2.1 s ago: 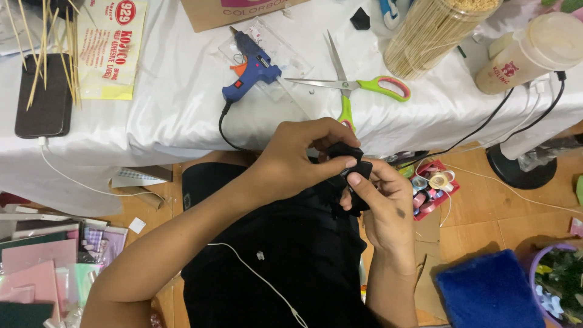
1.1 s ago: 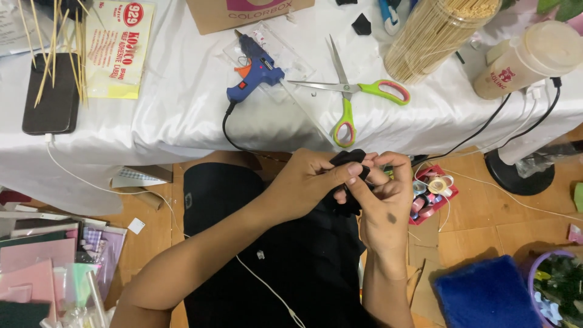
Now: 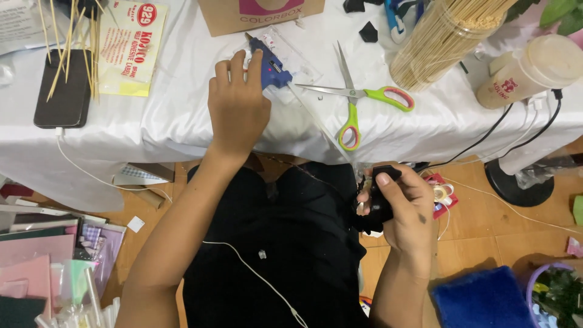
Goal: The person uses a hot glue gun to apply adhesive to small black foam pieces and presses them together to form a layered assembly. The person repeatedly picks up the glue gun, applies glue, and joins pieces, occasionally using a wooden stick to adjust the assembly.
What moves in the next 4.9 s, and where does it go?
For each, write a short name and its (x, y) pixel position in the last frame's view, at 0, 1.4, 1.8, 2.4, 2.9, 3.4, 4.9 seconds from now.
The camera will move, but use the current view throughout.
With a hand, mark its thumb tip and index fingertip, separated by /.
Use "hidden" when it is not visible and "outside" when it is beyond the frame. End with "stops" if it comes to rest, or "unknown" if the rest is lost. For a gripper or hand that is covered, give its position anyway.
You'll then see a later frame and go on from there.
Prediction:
blue hot glue gun: (270, 67) (335, 185) (309, 169) (268, 74) (262, 81) stops
black layered flower assembly: (380, 194) (373, 192) (380, 189) (407, 192) (399, 195) (377, 188) (370, 195)
small black petal piece: (369, 33) (369, 33) (369, 33) (369, 33) (370, 61) (371, 91) (359, 159)
left hand: (239, 86)/(256, 53) (326, 187)/(327, 168) (308, 171)/(306, 157) (261, 97)/(272, 69) (363, 28)/(371, 16) (372, 105)/(376, 101) (358, 173)/(376, 152)
right hand: (380, 176)/(371, 176) (374, 174)/(370, 163) (381, 170)/(378, 160) (406, 181)/(403, 164) (398, 183)/(393, 168) (378, 170)/(367, 162) (364, 182)/(378, 150)

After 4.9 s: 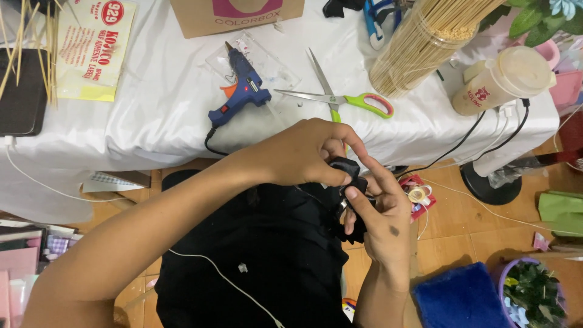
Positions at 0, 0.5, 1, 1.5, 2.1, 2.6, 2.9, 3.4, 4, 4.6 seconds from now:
blue hot glue gun: (244, 87) (244, 87) (244, 87) (246, 78) (237, 72) (296, 204) (309, 208) (300, 206) (246, 73) (247, 77)
black layered flower assembly: (355, 202) (357, 196) (345, 199) (355, 183) (355, 191) (350, 193) (351, 194) (356, 193) (400, 189) (390, 191)
small black petal piece: (344, 168) (351, 167) (334, 178) hidden hidden hidden hidden hidden hidden hidden
small black petal piece: (333, 9) (333, 9) (333, 9) (333, 9) (333, 9) (333, 9) (333, 9) (333, 9) (333, 9) (334, 58)
left hand: (343, 181)/(361, 158) (342, 183)/(362, 144) (336, 192)/(347, 148) (225, 110)/(217, 99) (214, 100)/(218, 77) (296, 210)/(285, 192) (307, 211)/(295, 199) (300, 210)/(285, 200) (245, 99)/(234, 71) (345, 4)/(326, 7)
right hand: (349, 189)/(362, 156) (355, 186)/(376, 156) (344, 191)/(365, 155) (365, 179)/(354, 165) (360, 175)/(352, 171) (349, 175)/(346, 165) (346, 178)/(343, 171) (356, 176)/(351, 166) (405, 178)/(402, 162) (391, 179)/(385, 167)

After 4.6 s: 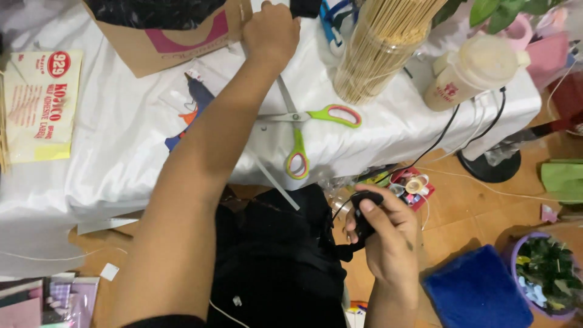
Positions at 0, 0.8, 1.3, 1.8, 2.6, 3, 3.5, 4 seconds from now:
blue hot glue gun: (197, 102) (197, 102) (197, 102) (197, 102) (197, 102) (197, 102) (202, 117) (149, 104)
black layered flower assembly: (364, 216) (316, 233) (307, 242) (307, 245) (301, 232) (306, 230) (353, 222) (349, 221)
small black petal piece: (281, 100) (288, 213) (276, 223) (280, 227) (298, 213) (304, 216) hidden hidden
left hand: (299, 17)/(282, 23) (292, 229)/(298, 220) (279, 240)/(283, 230) (290, 236)/(291, 229) (304, 241)/(299, 234) (294, 242)/(295, 242) (218, 147)/(167, 114) (171, 135)/(176, 121)
right hand: (364, 203)/(357, 190) (314, 224)/(307, 214) (304, 233)/(297, 223) (300, 239)/(309, 202) (309, 228)/(302, 214) (329, 217)/(307, 223) (354, 206)/(358, 199) (351, 202)/(350, 194)

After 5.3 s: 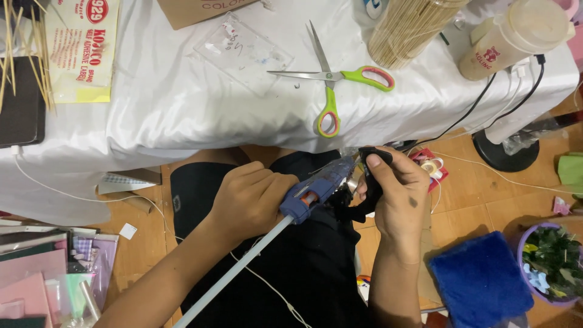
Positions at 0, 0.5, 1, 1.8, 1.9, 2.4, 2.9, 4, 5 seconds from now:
blue hot glue gun: (319, 187) (322, 192) (318, 186) (241, 66) (239, 62) (249, 65) stops
black layered flower assembly: (371, 179) (367, 171) (366, 172) (406, 169) (430, 169) (434, 171) (429, 169) (371, 177) (374, 184)
thin wooden skewer: hidden hidden hidden hidden hidden hidden hidden (349, 160) (315, 199)
left hand: (302, 184)/(300, 183) (307, 191)/(301, 189) (304, 188)/(296, 182) (239, 86)/(227, 63) (236, 84)/(222, 61) outside outside (334, 167)/(363, 145) (337, 187)/(366, 163)
right hand: (371, 159)/(367, 153) (375, 153)/(368, 149) (374, 155)/(368, 149) (411, 153)/(400, 152) (443, 154)/(431, 141) (448, 154)/(430, 147) (442, 152)/(424, 146) (378, 160)/(365, 157) (380, 174)/(371, 156)

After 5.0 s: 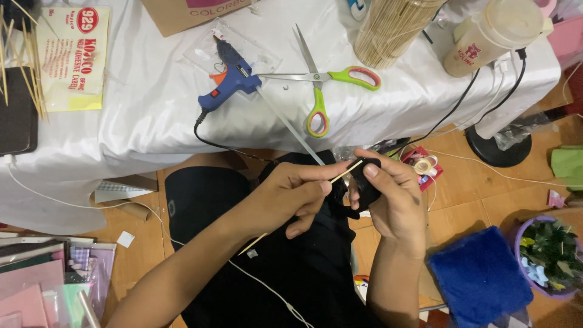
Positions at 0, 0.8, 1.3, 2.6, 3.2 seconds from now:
right hand: (369, 173)/(359, 156) (366, 175)/(351, 167) (364, 173)/(350, 162) stops

